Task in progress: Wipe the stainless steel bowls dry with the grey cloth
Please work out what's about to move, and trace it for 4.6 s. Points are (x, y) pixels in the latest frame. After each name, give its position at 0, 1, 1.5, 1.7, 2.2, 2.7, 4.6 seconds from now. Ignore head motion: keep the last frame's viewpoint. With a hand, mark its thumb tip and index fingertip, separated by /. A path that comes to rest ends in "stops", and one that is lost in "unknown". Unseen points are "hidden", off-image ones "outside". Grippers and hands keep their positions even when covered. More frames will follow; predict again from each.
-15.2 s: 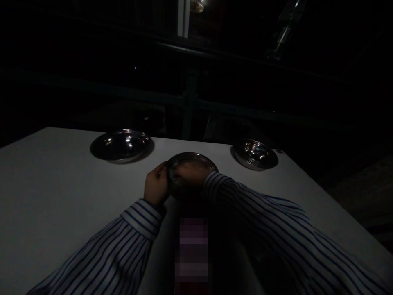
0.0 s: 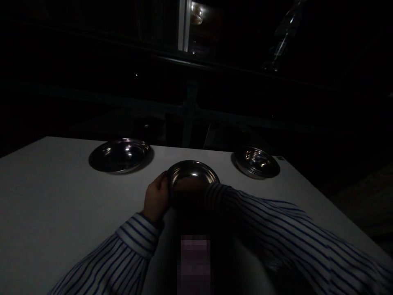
grey cloth: hidden (175, 179) (192, 181) (194, 184) (178, 186) hidden (190, 179)
right hand: (173, 195)/(172, 189) (179, 182)/(175, 179) (195, 184)/(191, 182) (199, 195)/(193, 194) (180, 187)/(176, 185) (184, 189)/(181, 189) (190, 183)/(190, 180)

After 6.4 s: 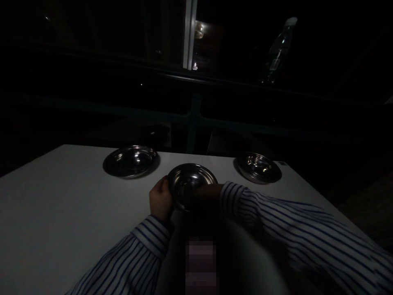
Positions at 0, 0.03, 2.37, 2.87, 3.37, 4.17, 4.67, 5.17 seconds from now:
grey cloth: (190, 195) (194, 194) hidden (210, 189) (192, 206) (201, 207) (188, 200) (189, 206)

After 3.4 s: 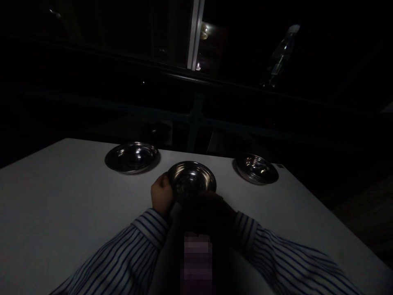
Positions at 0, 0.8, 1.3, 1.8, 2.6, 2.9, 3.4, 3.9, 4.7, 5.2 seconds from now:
grey cloth: (192, 202) (201, 203) (189, 196) (189, 202) (208, 205) (194, 206) (205, 208) (208, 209) (211, 213) (216, 200)
right hand: (190, 209)/(186, 206) (196, 207)/(188, 206) (188, 209)/(184, 205) (191, 208)/(187, 204) (207, 211)/(199, 202) (196, 212)/(190, 205) (203, 211)/(196, 204) (208, 214)/(200, 203) (210, 216)/(202, 204) (214, 211)/(206, 200)

